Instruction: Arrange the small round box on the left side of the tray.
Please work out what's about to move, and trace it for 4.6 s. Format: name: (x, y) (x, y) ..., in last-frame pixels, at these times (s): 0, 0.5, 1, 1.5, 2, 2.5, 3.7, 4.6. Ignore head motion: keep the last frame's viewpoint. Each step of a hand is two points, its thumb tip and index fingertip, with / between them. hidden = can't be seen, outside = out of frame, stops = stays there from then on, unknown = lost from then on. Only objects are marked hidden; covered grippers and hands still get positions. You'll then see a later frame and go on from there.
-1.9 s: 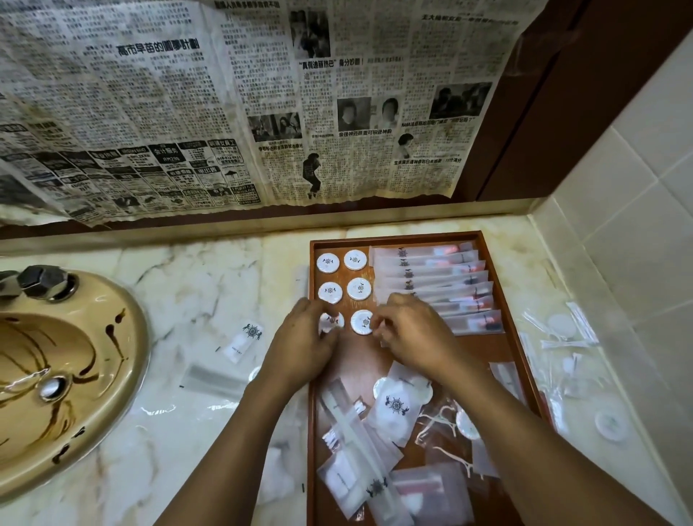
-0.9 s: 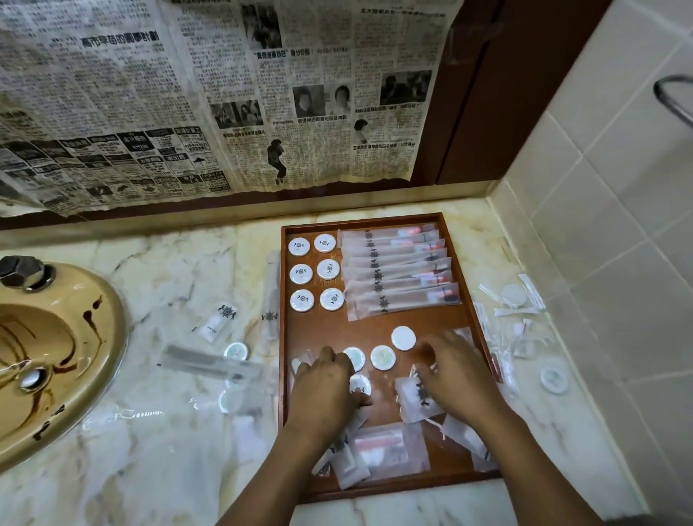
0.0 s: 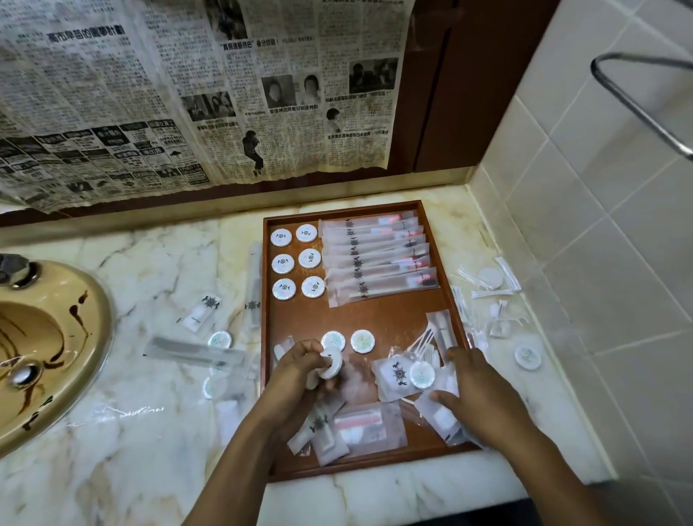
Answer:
small round white box: (330, 363) (317, 353) (331, 370) hidden hidden hidden hidden (275, 234)
small round white box: (489, 278) (489, 278) (489, 278) (489, 278) (489, 278) hidden (358, 294) (303, 228)
small round white box: (312, 377) (294, 367) (309, 376) hidden hidden hidden hidden hidden
bunch of frosted toiletry packets: (401, 385) (398, 408) (399, 412) (400, 407) (412, 410) (408, 412) (401, 394) (401, 394)
left hand: (330, 362)/(326, 353) (324, 350)/(317, 338) (340, 365)/(326, 358) (399, 383)/(393, 364) (424, 392)/(412, 368) (429, 394)/(412, 371) (329, 298)/(335, 304) (277, 227)/(279, 226)
right hand: (430, 390)/(444, 354) (412, 385)/(411, 363) (471, 362)/(460, 348) (446, 398)/(465, 386) (478, 352)/(485, 354) (503, 288)/(495, 270) (369, 289)/(368, 288) (311, 219)/(308, 225)

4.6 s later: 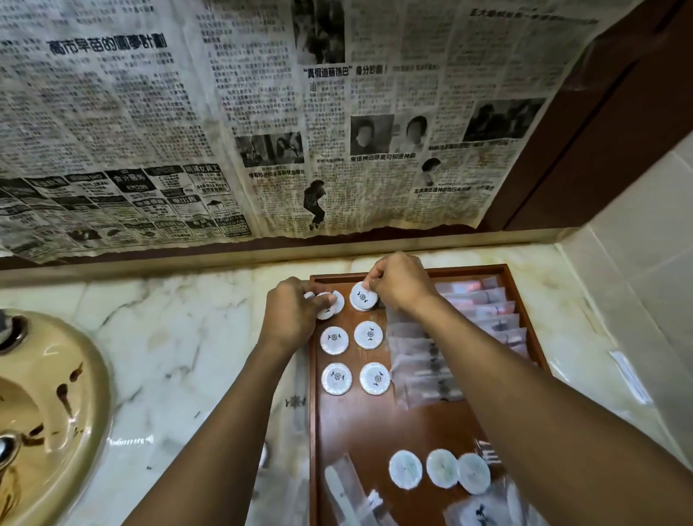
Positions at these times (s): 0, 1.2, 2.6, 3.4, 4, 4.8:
small round white box: hidden (386, 303) (365, 335) stops
small round white box: (253, 455) (253, 455) (253, 455) (253, 455) (258, 457) outside
left hand: (330, 293)/(332, 293) (298, 287)/(305, 313) (344, 339)/(336, 316) (255, 427)/(256, 407) (250, 462)/(257, 461) outside
right hand: (371, 283)/(369, 292) (381, 322)/(373, 292) (359, 345)/(364, 320) (483, 417)/(479, 407) outside/(485, 521) outside/(469, 524)

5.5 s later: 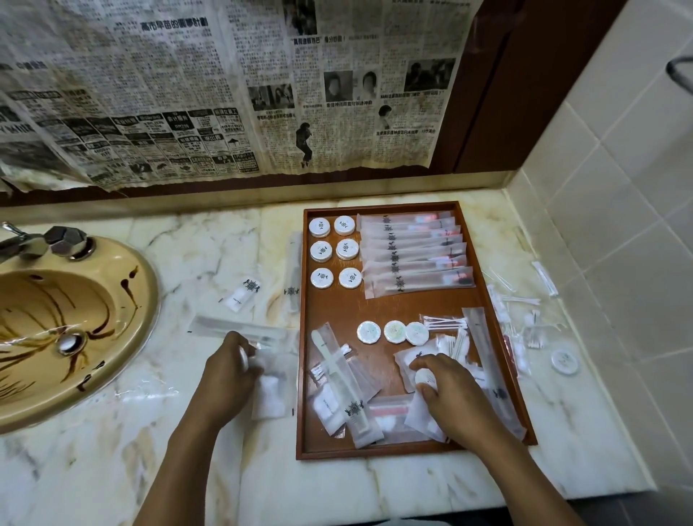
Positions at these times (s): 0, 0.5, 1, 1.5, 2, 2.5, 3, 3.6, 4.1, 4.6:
small round white box: (426, 379) (425, 378) (435, 363) (413, 336) (364, 288) (349, 277) (349, 276) (355, 267) (348, 273) (347, 274)
small round white box: (244, 357) (243, 344) (255, 336) (281, 299) (291, 277) (298, 260) (312, 262) (311, 266) (324, 272) (325, 273)
small round white box: hidden hidden (277, 347) (319, 307) (313, 301) (319, 271) (323, 272) (322, 270) hidden hidden
left hand: (255, 365)/(247, 358) (263, 340)/(244, 350) (280, 344)/(260, 343) (313, 306)/(289, 307) (319, 292)/(313, 292) (317, 265)/(300, 262) (324, 266)/(313, 260) (311, 270)/(316, 255) (332, 277)/(324, 252) (332, 278)/(323, 254)
right hand: (420, 383)/(412, 362) (420, 381)/(412, 358) (427, 367)/(422, 343) (385, 329)/(387, 326) (374, 286)/(373, 291) (356, 262)/(356, 258) (363, 258)/(360, 250) (350, 270)/(354, 242) (341, 275)/(349, 262) (348, 275)/(349, 263)

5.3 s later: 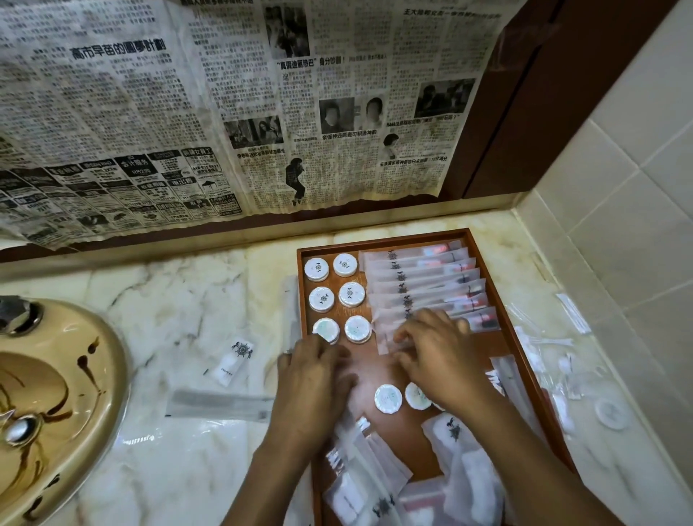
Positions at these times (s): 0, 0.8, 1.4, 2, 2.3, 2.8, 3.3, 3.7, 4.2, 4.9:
small round white box: (388, 399) (405, 390) (435, 388) (422, 387) (400, 384) (391, 381) (356, 349) (296, 292) (300, 285) (301, 274)
small round white box: (417, 396) (417, 396) (441, 391) (431, 394) (422, 387) (413, 390) (387, 347) (323, 298) stops
small round white box: hidden (496, 381) (635, 421) (613, 423) (605, 421) (605, 428) (554, 359) hidden hidden (356, 262)
small round white box: (611, 413) (611, 413) (611, 414) (592, 416) (583, 431) (584, 427) (519, 357) (371, 292) (352, 291) (352, 290)
left hand: (353, 376)/(348, 357) (398, 402)/(409, 386) (462, 403)/(448, 386) (439, 394)/(433, 390) (425, 393)/(420, 388) (405, 392)/(408, 388) (379, 348)/(378, 343) (317, 298)/(318, 294) (309, 290)/(305, 290) (307, 277)/(310, 264)
right hand: (395, 353)/(394, 339) (491, 380)/(486, 366) (611, 424)/(620, 399) (588, 433)/(597, 411) (581, 422)/(584, 412) (583, 439)/(590, 434) (528, 357)/(524, 348) (371, 287)/(370, 282) (348, 281)/(347, 278) (362, 262)/(353, 251)

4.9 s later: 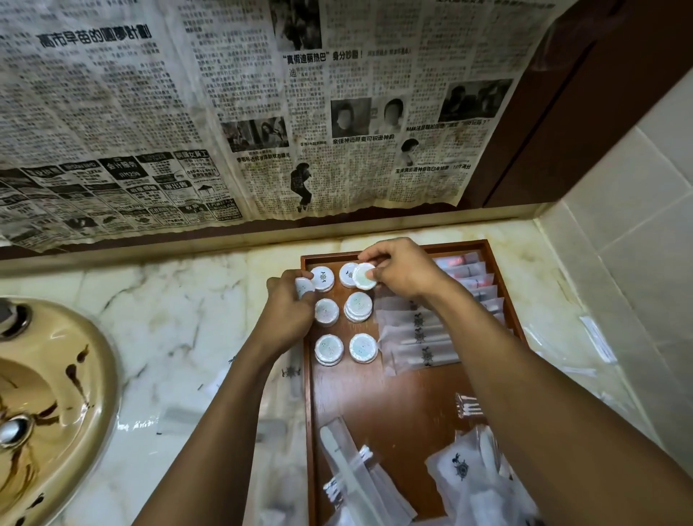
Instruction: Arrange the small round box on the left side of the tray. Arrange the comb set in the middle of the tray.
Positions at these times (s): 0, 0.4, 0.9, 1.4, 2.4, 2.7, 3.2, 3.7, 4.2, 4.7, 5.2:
small round white box: (304, 287) (314, 275) (320, 275) stops
bunch of frosted toiletry packets: (471, 483) (471, 483) (471, 483) (471, 483) (437, 499) (439, 496) (425, 486) (428, 453) (498, 469) (587, 372) (587, 383)
packet of cotton swabs: (469, 407) (469, 407) (469, 407) (469, 407) (469, 407) (469, 407) (469, 407) (469, 407) (469, 407) (469, 407) (454, 408)
left hand: (311, 291)/(314, 276) (307, 272)/(308, 267) (313, 269)/(317, 266) (327, 276)/(316, 267) (377, 492)/(370, 439) outside/(351, 451) (403, 508)/(386, 458) (455, 498)/(427, 470) (543, 493)/(546, 453) (634, 380)/(611, 359) (499, 397)/(503, 376)
right hand: (371, 276)/(362, 263) (359, 262)/(357, 255) (352, 269)/(350, 261) (359, 261)/(355, 255) outside/(466, 435) (486, 491)/(517, 426) (467, 518)/(477, 455) (453, 495)/(464, 446) (541, 479)/(529, 444) (669, 381)/(652, 355) (672, 456)/(669, 437)

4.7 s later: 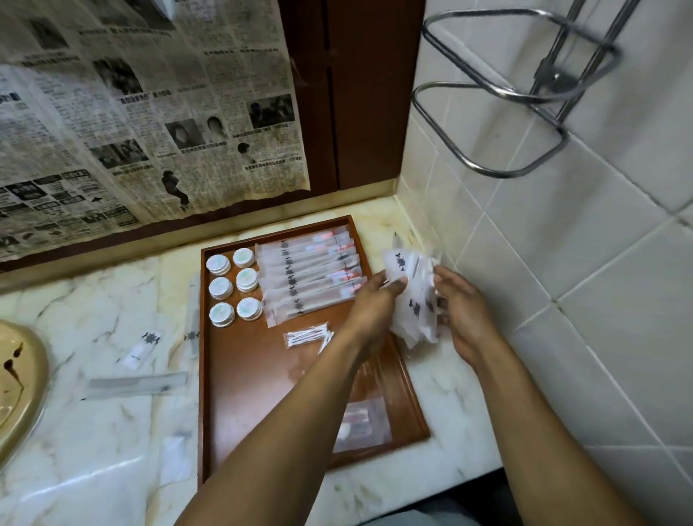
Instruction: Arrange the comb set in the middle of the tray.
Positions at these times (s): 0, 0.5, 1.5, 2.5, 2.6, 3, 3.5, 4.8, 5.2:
zip bag with pink strip: (361, 425) (361, 425) (339, 418) (428, 346) (424, 358) (409, 378) (390, 402) (390, 402) hidden
packet of cotton swabs: (306, 335) (298, 340) (279, 352) (140, 421) (146, 424) (165, 423) (150, 431) stops
comb in frosted sleeve: (136, 385) (136, 385) (136, 385) (136, 385) (136, 385) (136, 385) (136, 383) (288, 363) (322, 358)
left hand: (405, 281)/(404, 274) (336, 318)/(339, 303) (287, 359)/(287, 355) (160, 417)/(165, 413) (166, 415)/(167, 414) (186, 422)/(172, 404) (145, 416)/(155, 388) (272, 393)/(290, 397) (289, 398)/(301, 412)
right hand: (435, 279)/(429, 266) (450, 333)/(442, 318) (326, 428)/(340, 416) (415, 349)/(425, 348) (418, 357)/(433, 355) (419, 379)/(427, 349) (432, 387)/(427, 360) (289, 365)/(292, 341) (366, 317)/(365, 312)

